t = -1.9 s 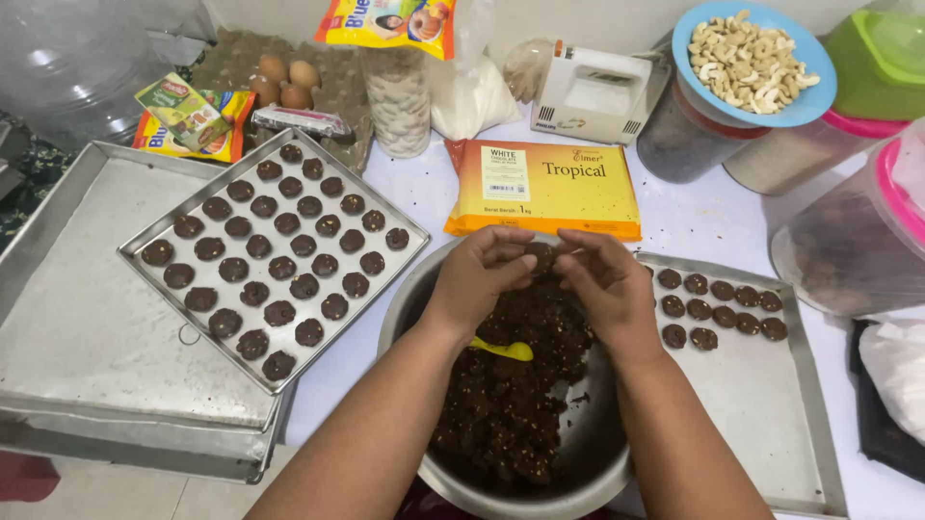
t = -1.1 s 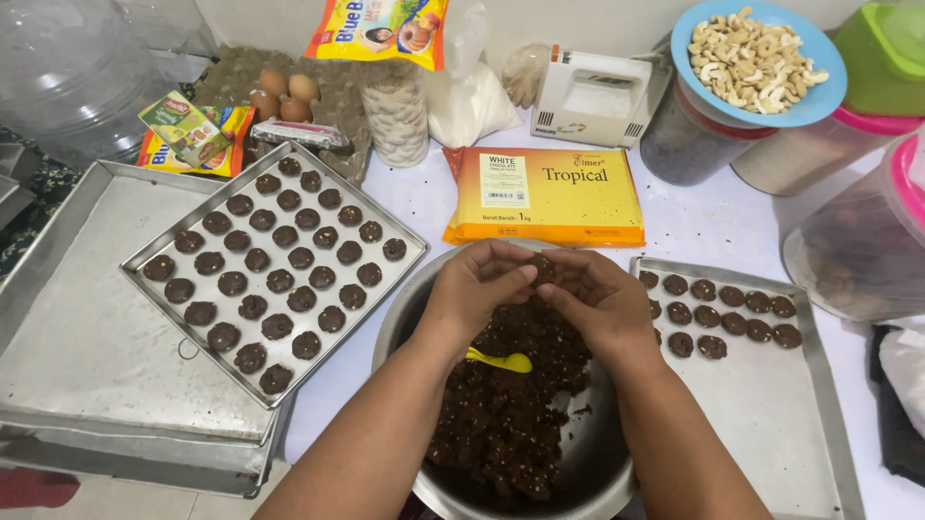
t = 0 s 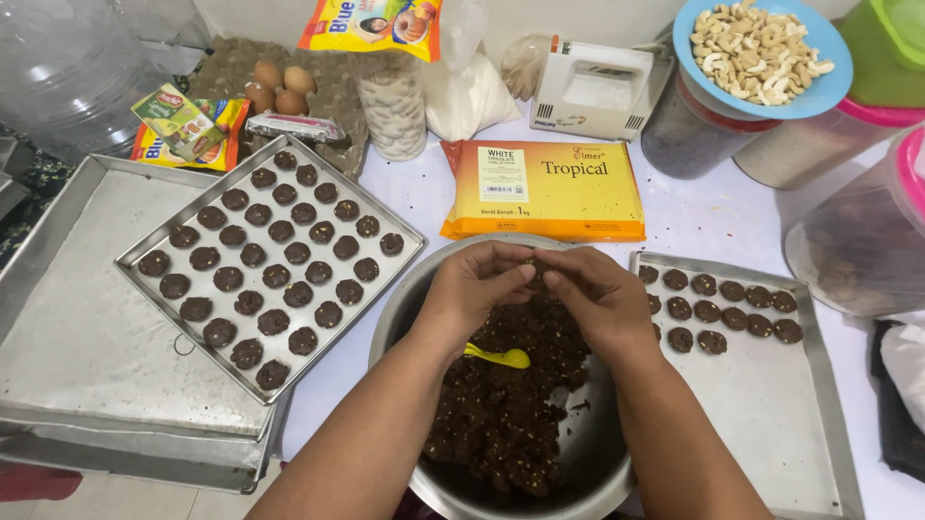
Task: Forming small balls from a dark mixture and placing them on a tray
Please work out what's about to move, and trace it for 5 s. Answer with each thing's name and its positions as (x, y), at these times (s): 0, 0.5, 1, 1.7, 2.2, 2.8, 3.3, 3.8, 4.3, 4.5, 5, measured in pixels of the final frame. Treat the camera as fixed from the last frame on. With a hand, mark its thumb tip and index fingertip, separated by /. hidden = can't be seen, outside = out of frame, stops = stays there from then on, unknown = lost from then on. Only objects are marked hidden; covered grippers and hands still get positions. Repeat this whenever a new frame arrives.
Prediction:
left hand: (536, 271)/(534, 255) (534, 269)/(531, 256) (534, 270)/(533, 254) (523, 251)/(540, 253) (537, 273)/(537, 271) (541, 289)/(538, 260) (536, 281)/(533, 254) (538, 279)/(533, 252) (534, 273)/(531, 250) (532, 271)/(529, 249) (544, 284)/(534, 247)

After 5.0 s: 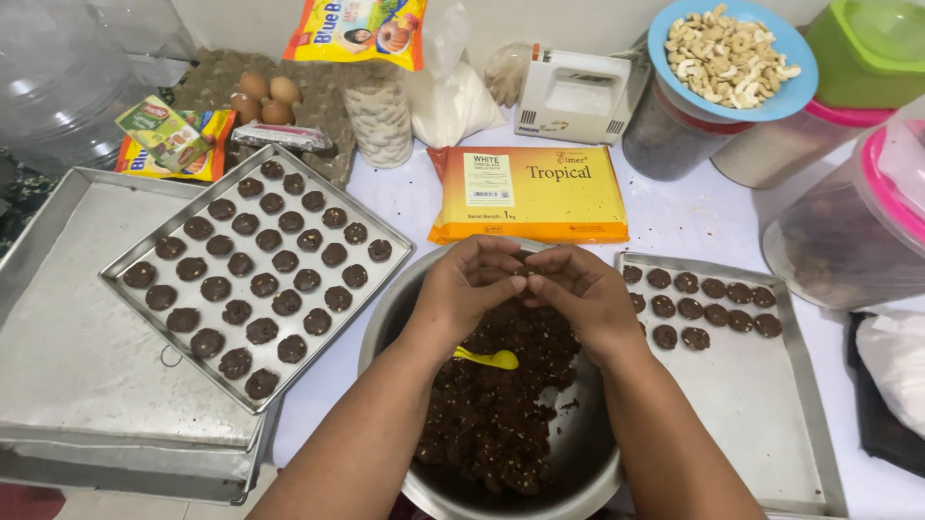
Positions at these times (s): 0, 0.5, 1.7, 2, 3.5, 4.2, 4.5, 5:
chocolate dough ball: (525, 274) (604, 259) (731, 337) (718, 344) stops
left hand: (528, 285)/(517, 249) (508, 257)/(505, 235) (498, 257)/(499, 240) (494, 256)/(496, 238) (472, 247)/(471, 230) (508, 262)/(518, 248) (514, 266)/(514, 250) (520, 274)/(517, 265)
right hand: (529, 280)/(529, 256) (607, 258)/(613, 228) (735, 336)/(741, 329) (727, 338)/(729, 333) (486, 314)/(478, 304) (527, 266)/(530, 250) (515, 284)/(522, 244) (520, 282)/(521, 259)

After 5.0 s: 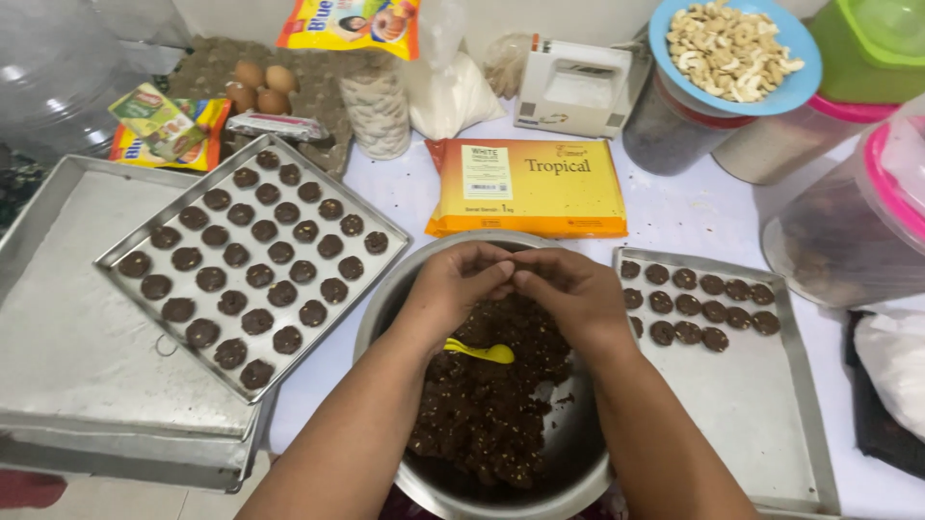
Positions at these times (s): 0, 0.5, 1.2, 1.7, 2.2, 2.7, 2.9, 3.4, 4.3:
left hand: (516, 268)/(513, 258) (508, 251)/(513, 248) (510, 261)/(507, 251) stops
right hand: (515, 276)/(518, 253) (512, 284)/(519, 237) (535, 258)/(527, 244) (511, 281)/(525, 239) (515, 283)/(524, 253) (525, 273)/(525, 240) (522, 274)/(528, 248) (522, 270)/(520, 252) (511, 287)/(523, 248)

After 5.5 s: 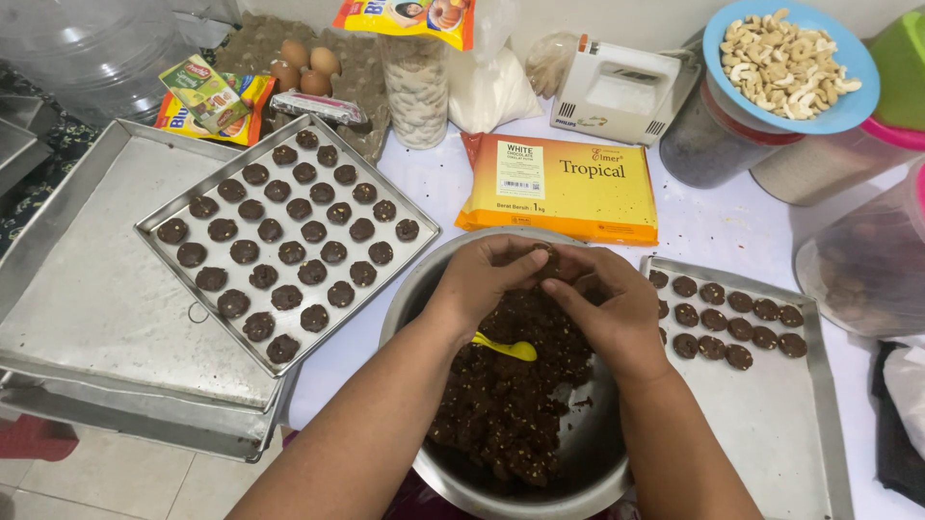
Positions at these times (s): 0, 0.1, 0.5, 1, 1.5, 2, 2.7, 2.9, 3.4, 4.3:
left hand: (551, 254)/(550, 247) (555, 254)/(553, 249) (553, 266)/(549, 254) (552, 265)/(549, 253) (550, 256)/(552, 251) (547, 256)/(547, 247) (548, 258)/(545, 243) (533, 241)/(545, 242) (527, 238)/(537, 232) (544, 254)/(550, 242)
right hand: (542, 284)/(559, 246) (550, 281)/(562, 245) (567, 263)/(568, 254) (561, 269)/(566, 257) (555, 278)/(563, 251) (552, 276)/(562, 241) (546, 282)/(564, 243) (555, 274)/(567, 240) (603, 247)/(583, 252) (566, 270)/(571, 236)

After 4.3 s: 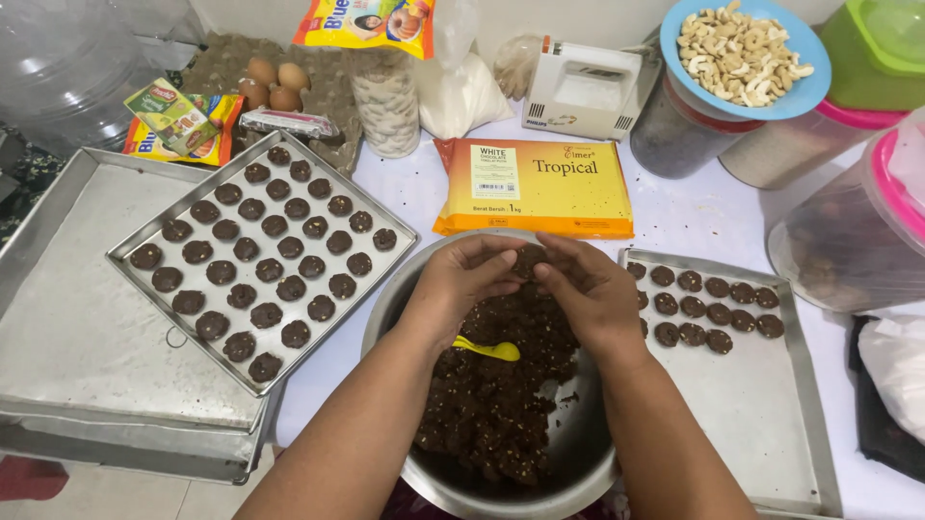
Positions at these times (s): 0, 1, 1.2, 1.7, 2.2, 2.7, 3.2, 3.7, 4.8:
chocolate dough ball: (529, 261) (792, 337) (773, 355) (753, 351) stops
left hand: (517, 255)/(523, 242) (503, 244)/(514, 232) (503, 244)/(512, 232) (499, 243)/(508, 232) (472, 231)/(474, 211) (472, 232)/(474, 212) (470, 237)/(474, 218) (494, 243)/(494, 225) (509, 240)/(513, 229)
right hand: (540, 268)/(543, 235) (791, 345)/(789, 328) (773, 358)/(775, 346) (787, 338)/(781, 341) (583, 279)/(568, 258) (502, 327)/(512, 285) (509, 303)/(516, 292) (517, 283)/(519, 258) (520, 262)/(514, 245)

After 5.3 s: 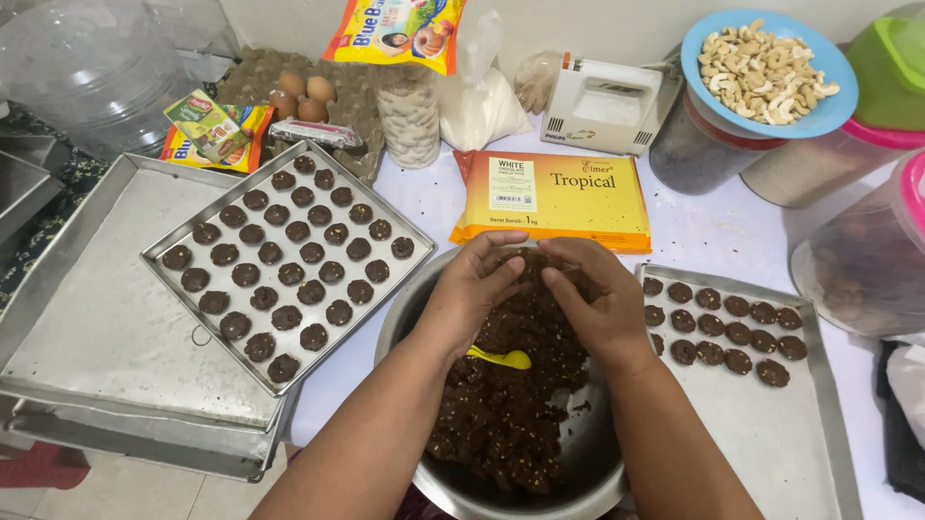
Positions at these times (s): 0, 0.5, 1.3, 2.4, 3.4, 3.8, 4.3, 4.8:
left hand: (526, 262)/(529, 233) (528, 266)/(522, 246) (519, 264)/(524, 245) (536, 264)/(536, 252) (536, 268)/(537, 244) (537, 268)/(536, 249) (531, 265)/(529, 246) (531, 263)/(528, 247)
right hand: (548, 270)/(544, 245) (526, 281)/(540, 246) (553, 269)/(560, 246) (535, 275)/(542, 253) (539, 272)/(546, 253) (543, 269)/(548, 252) (535, 276)/(546, 251) (532, 280)/(547, 243)

